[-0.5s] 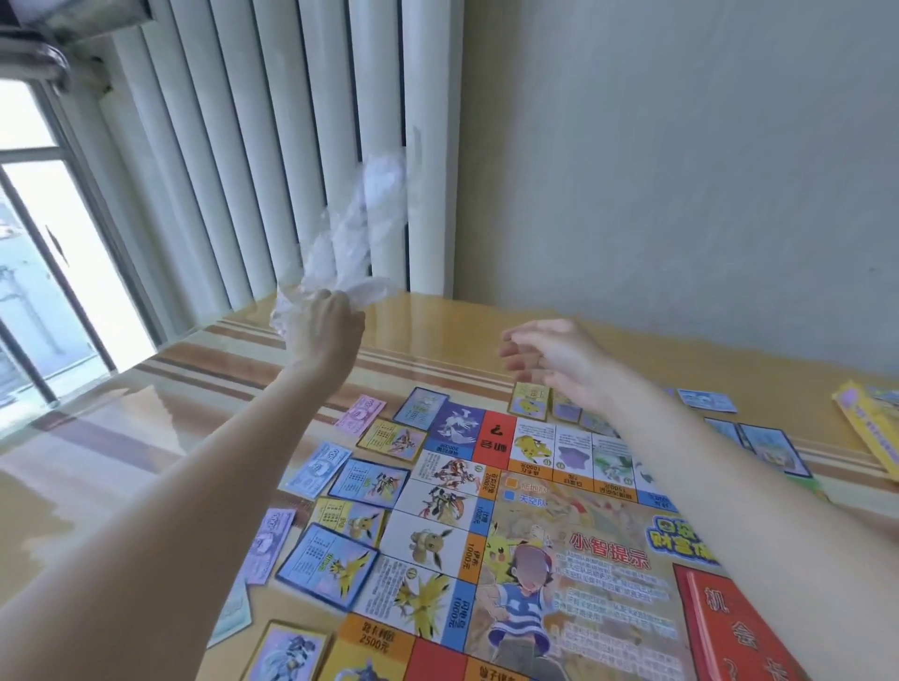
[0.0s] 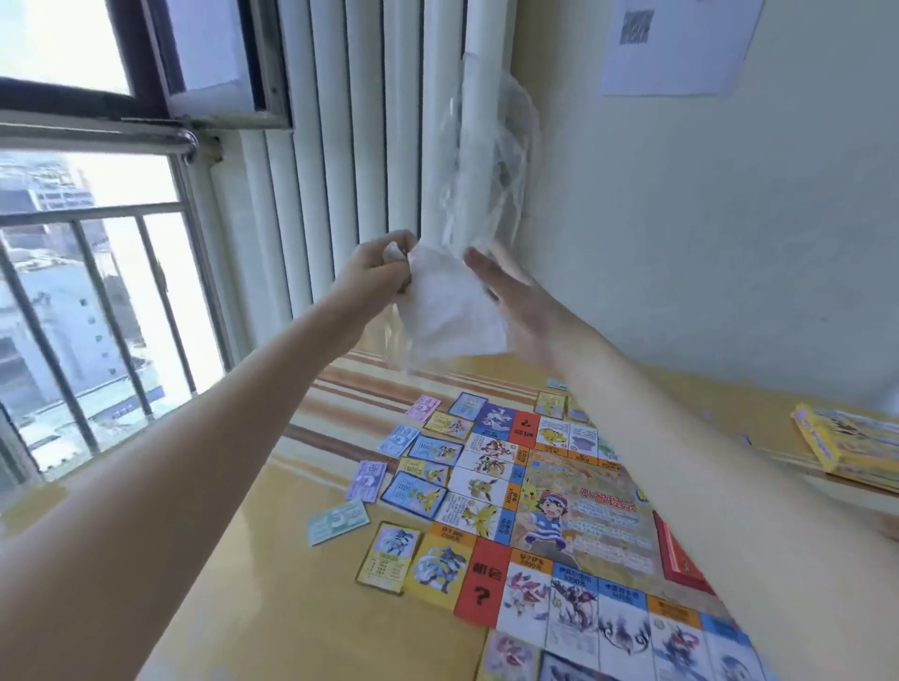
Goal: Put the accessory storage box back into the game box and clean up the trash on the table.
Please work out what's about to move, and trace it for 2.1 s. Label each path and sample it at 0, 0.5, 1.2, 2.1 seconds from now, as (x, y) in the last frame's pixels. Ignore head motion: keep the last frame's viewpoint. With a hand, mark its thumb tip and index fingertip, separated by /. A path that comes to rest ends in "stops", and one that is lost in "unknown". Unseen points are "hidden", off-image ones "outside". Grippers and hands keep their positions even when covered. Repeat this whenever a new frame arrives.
clear plastic wrap with white tissue: (464, 246) (19, 553) outside outside
left hand: (399, 277)/(420, 278) (34, 578)/(59, 565) outside outside
right hand: (452, 258)/(470, 244) (15, 619)/outside outside outside

